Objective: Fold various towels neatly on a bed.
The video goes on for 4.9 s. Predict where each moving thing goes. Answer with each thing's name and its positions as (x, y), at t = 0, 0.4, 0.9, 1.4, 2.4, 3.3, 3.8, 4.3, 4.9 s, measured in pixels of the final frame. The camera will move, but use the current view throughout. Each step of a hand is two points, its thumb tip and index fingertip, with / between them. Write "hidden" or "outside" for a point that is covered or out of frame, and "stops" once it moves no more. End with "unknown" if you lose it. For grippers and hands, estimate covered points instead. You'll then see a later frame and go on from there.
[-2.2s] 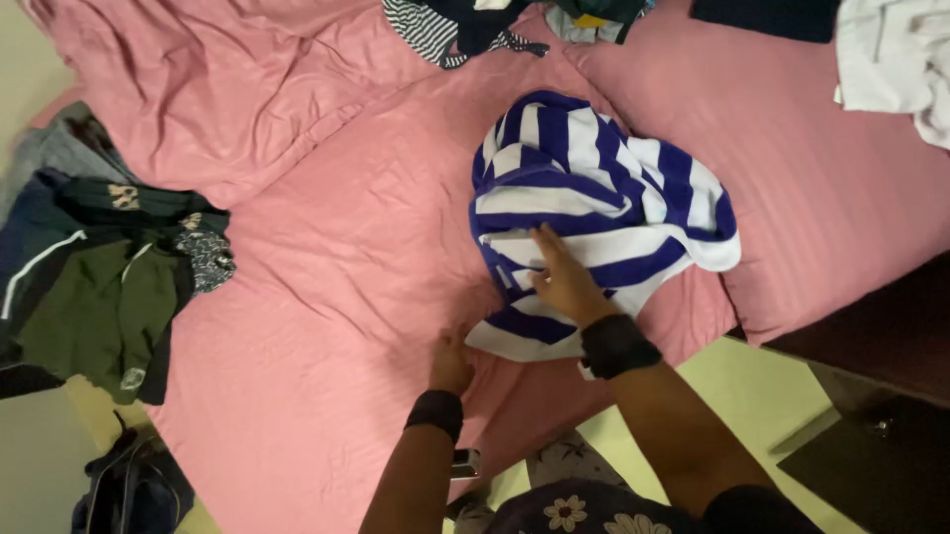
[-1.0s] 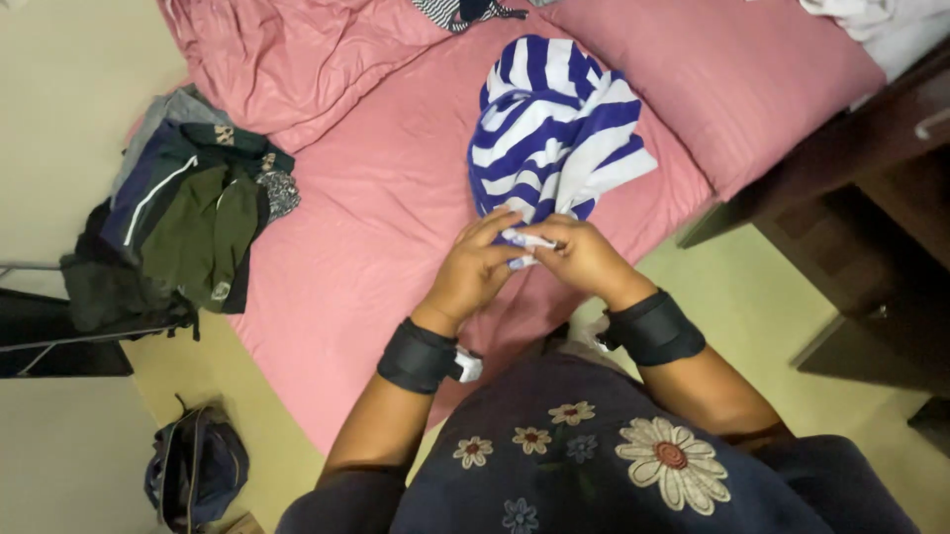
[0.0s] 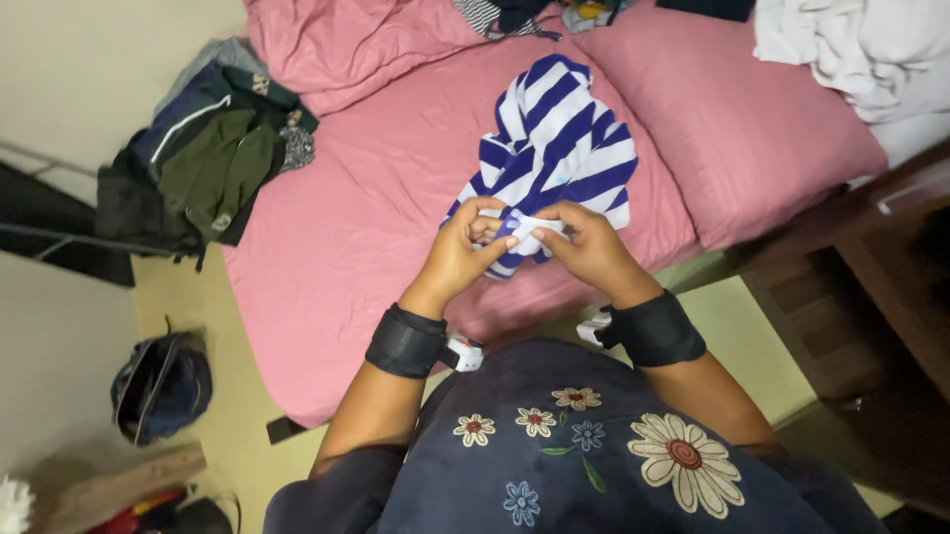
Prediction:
blue and white striped towel: (552, 156) (564, 162) (568, 159) (551, 166) (554, 180) (549, 177) (540, 180) (522, 184) (535, 235)
left hand: (512, 240)/(505, 209) (520, 248)/(520, 228) (494, 230)/(492, 216) (390, 162)/(378, 155) (481, 207)/(474, 197) (536, 258)/(532, 227) (488, 212)/(490, 189) (432, 214)/(426, 205) (419, 362)/(407, 362)
right hand: (534, 233)/(534, 223) (537, 243)/(535, 232) (520, 262)/(511, 235) (563, 244)/(568, 212) (548, 287)/(544, 236) (534, 243)/(528, 227) (603, 241)/(605, 226) (650, 247)/(653, 237) (659, 356)/(655, 349)

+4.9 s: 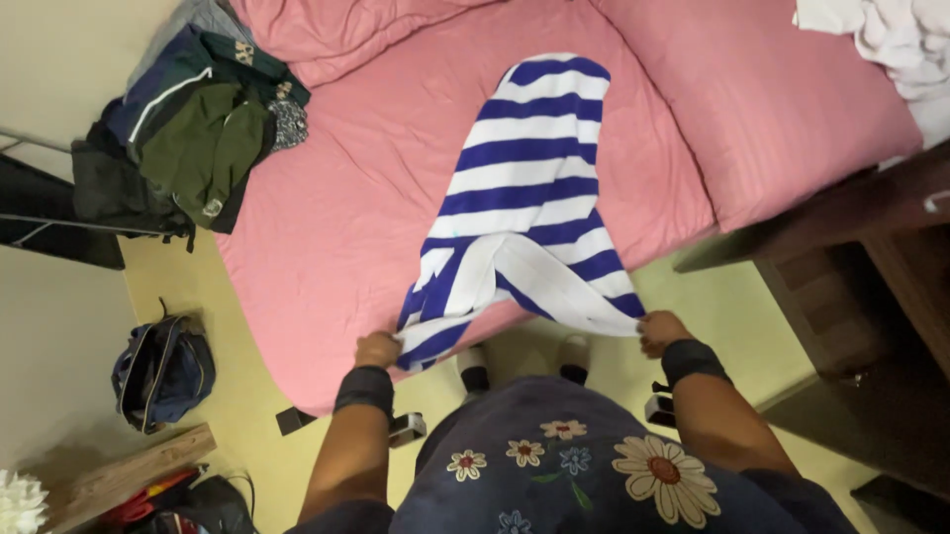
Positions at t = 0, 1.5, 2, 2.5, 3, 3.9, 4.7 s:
blue and white striped towel: (522, 208) (495, 153) (497, 149) (487, 150) (488, 149) (509, 161) (532, 171)
left hand: (402, 340)/(390, 339) (441, 284)/(437, 273) (494, 257)/(482, 248) (494, 256)/(487, 250) (507, 253)/(509, 241) (441, 231)/(432, 214) (420, 241)/(417, 242)
right hand: (645, 334)/(641, 327) (620, 258)/(614, 251) (504, 269)/(495, 236) (501, 258)/(494, 249) (522, 253)/(515, 240) (490, 273)/(501, 242) (683, 183)/(698, 178)

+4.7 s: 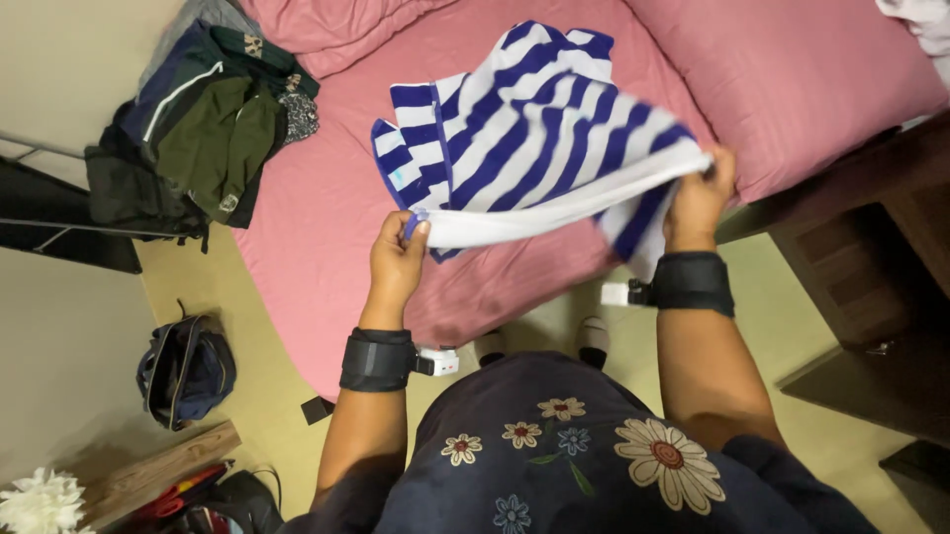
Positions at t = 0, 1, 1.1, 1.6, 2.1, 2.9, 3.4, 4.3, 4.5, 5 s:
blue and white striped towel: (534, 148) (507, 162) (515, 162) (549, 130) (545, 123) (521, 125) (547, 105) (559, 104) (576, 120) (669, 224)
left hand: (426, 224)/(424, 225) (486, 285)/(484, 280) (485, 285)/(483, 280) (493, 302)/(497, 293) (484, 266)/(490, 255) (530, 203)/(540, 196) (603, 172)/(611, 158) (480, 165)/(475, 157) (470, 156)/(463, 145) (517, 213)/(509, 201)
right hand: (687, 153)/(702, 147) (598, 241)/(595, 233) (589, 232)/(586, 229) (537, 233)/(524, 228) (543, 223)/(538, 211) (599, 212)/(579, 201) (652, 210)/(631, 195) (726, 164)/(745, 149) (756, 153)/(773, 138) outside

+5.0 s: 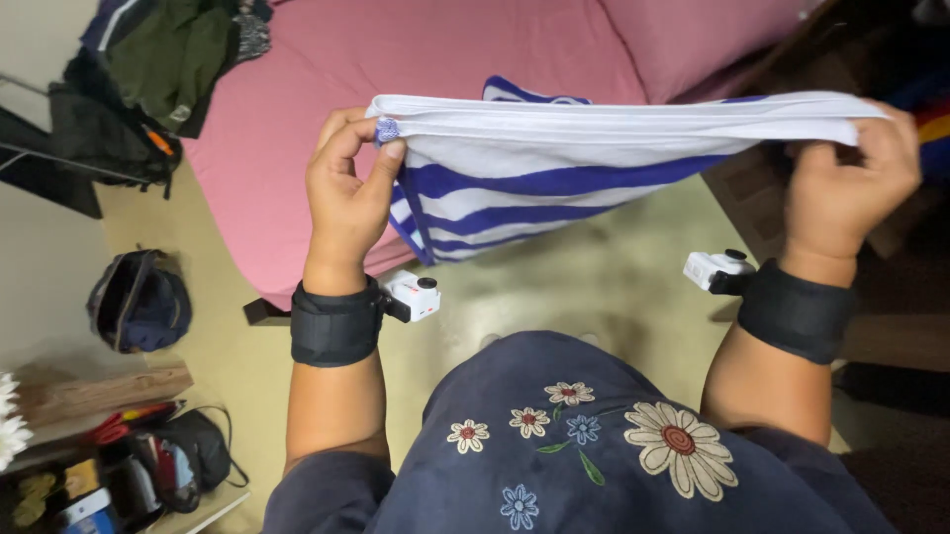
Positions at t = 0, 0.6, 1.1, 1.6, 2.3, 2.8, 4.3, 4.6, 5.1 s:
blue and white striped towel: (549, 166) (675, 253) (579, 279) (552, 266) (550, 300) (557, 291) (578, 303) (583, 288) (596, 288)
left hand: (403, 141)/(398, 130) (528, 210)/(526, 198) (470, 273)/(466, 262) (481, 290)/(475, 278) (496, 292)/(490, 281) (504, 300)/(499, 288) (471, 323)/(473, 314) (473, 323)/(477, 314) (468, 315)/(472, 306)
right hand: (832, 149)/(827, 131) (929, 228)/(918, 212) (754, 219)/(741, 219) (688, 244)/(685, 231) (667, 296)/(658, 286) (688, 254)/(688, 262) (732, 231)/(742, 231) (754, 218)/(766, 218) (779, 230)/(793, 223)

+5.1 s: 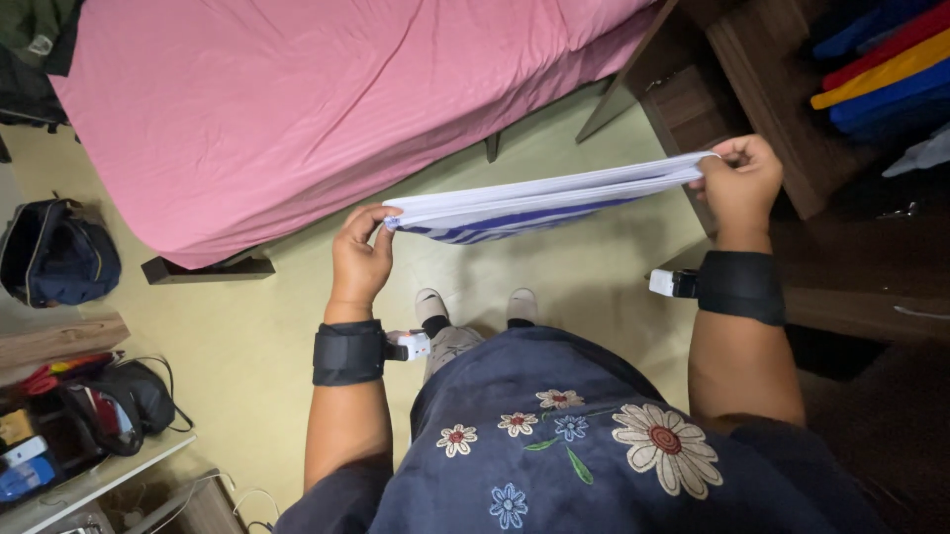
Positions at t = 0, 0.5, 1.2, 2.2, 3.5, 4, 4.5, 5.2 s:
blue and white striped towel: (527, 205) (518, 212) (492, 163) (424, 27) hidden hidden outside outside
left hand: (395, 224)/(398, 214) (376, 211)/(374, 205) (346, 167)/(341, 153) outside unknown
right hand: (707, 157)/(720, 149) (685, 159)/(678, 148) (652, 128)/(653, 89) outside unknown

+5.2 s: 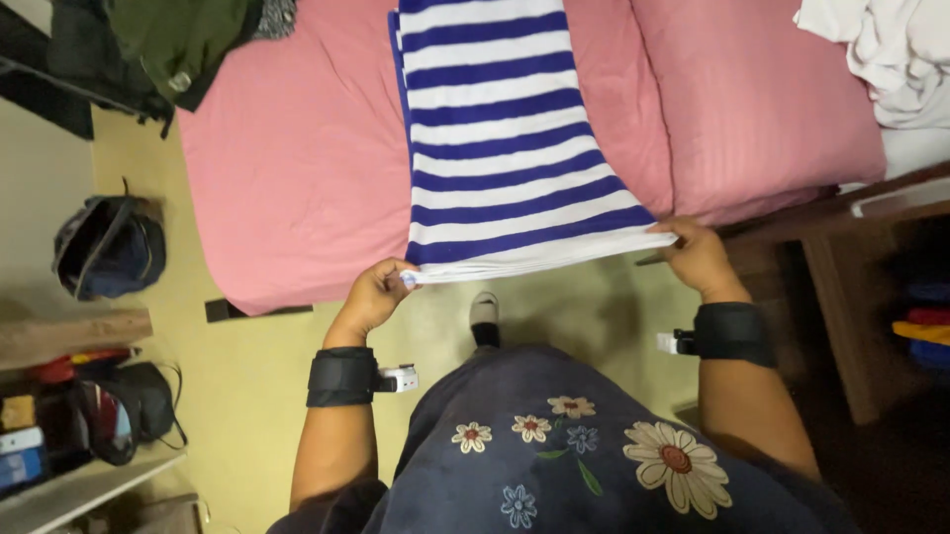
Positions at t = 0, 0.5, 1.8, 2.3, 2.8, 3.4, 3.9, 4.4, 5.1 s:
blue and white striped towel: (505, 148) (487, 192) (490, 149) (509, 151) (501, 144) (499, 147) (500, 151) (503, 165) (500, 157)
left hand: (416, 285)/(419, 276) (413, 347)/(420, 337) (422, 223)/(417, 217) (435, 170)/(426, 182) (438, 160)/(428, 155) (484, 140)/(498, 113) (453, 136)/(457, 124) (405, 157)/(401, 156) (426, 220)/(411, 205)
right hand: (656, 249)/(651, 231) (624, 298)/(618, 293) (569, 245)/(568, 234) (520, 206)/(519, 199) (529, 213)/(530, 210) (509, 151)/(516, 141) (524, 150)/(529, 157) (508, 158)/(528, 154) (504, 158)/(521, 144)

